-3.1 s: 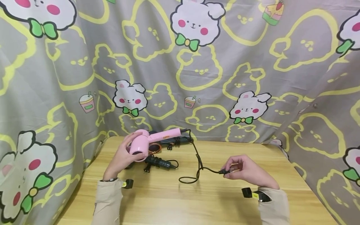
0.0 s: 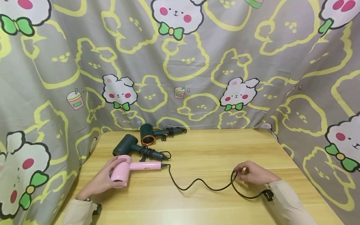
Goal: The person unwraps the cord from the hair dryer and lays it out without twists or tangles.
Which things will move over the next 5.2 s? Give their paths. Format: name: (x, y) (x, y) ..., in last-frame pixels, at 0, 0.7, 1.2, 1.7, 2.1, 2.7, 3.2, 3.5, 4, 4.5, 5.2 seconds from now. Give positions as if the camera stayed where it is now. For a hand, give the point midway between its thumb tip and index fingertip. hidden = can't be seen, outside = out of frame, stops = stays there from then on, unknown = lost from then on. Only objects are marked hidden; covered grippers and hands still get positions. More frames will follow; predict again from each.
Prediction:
dark green hair dryer: (133, 146) (133, 146) (133, 146) (133, 146) (126, 152) (122, 152) (122, 149) (123, 144) (140, 142) (155, 140) (156, 139)
left hand: (125, 173) (116, 157) (101, 140) (106, 144) (112, 146) (114, 145) (115, 140) (117, 139) (134, 137) (145, 142) (156, 147)
right hand: (236, 178) (230, 152) (203, 129) (175, 146) (168, 154) (162, 153) (167, 144) (170, 139) (185, 134) (196, 136) (196, 141)

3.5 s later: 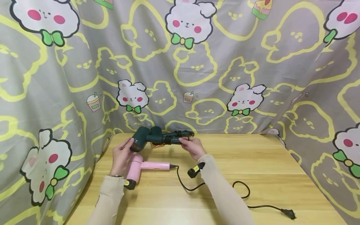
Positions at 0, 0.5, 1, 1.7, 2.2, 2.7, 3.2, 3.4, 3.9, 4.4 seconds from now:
dark green hair dryer: (146, 137) (160, 135) (168, 138) (169, 145) (166, 146) (165, 146) (168, 148) stops
left hand: (130, 139) (145, 137) (156, 143) (165, 147) (165, 150) (164, 151) (165, 152) (167, 154) (168, 155) (165, 154)
right hand: (179, 140) (193, 136) (204, 138) (203, 143) (201, 144) (210, 139) (198, 142) (197, 145) (203, 144) (208, 143)

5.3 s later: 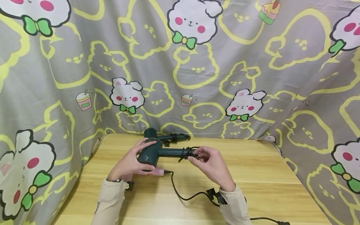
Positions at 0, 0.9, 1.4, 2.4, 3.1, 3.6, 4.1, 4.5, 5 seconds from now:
dark green hair dryer: (157, 153) (151, 149) (151, 150) (153, 152) (153, 153) (152, 152) (150, 151) stops
left hand: (154, 156) (148, 153) (148, 153) (150, 155) (150, 156) (149, 156) (147, 154) stops
right hand: (190, 159) (178, 175) (179, 172) (199, 155) (206, 145) (206, 144) (207, 146) (205, 150) (199, 158)

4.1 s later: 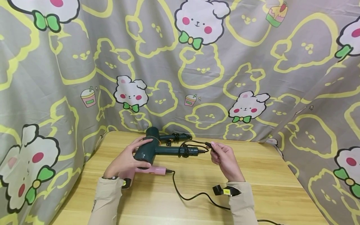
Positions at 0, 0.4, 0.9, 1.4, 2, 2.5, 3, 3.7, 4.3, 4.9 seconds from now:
right hand: (210, 147) (209, 150) (203, 158) (198, 167) (196, 166) (199, 162) (210, 155) (214, 149) (209, 148) (201, 163)

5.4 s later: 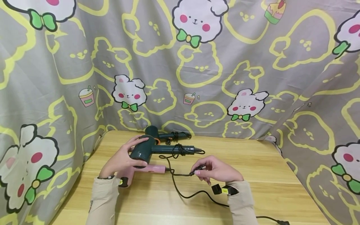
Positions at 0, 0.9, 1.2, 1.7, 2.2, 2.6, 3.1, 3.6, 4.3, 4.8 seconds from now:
right hand: (194, 175) (197, 167) (199, 161) (203, 155) (206, 147) (207, 144) (212, 140) (213, 140) (206, 155) (205, 169)

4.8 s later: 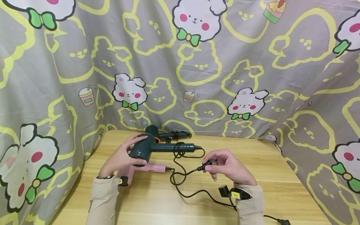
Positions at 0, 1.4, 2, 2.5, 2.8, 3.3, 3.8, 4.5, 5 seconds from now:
right hand: (205, 168) (205, 163) (204, 152) (207, 146) (207, 145) (204, 148) (204, 155) stops

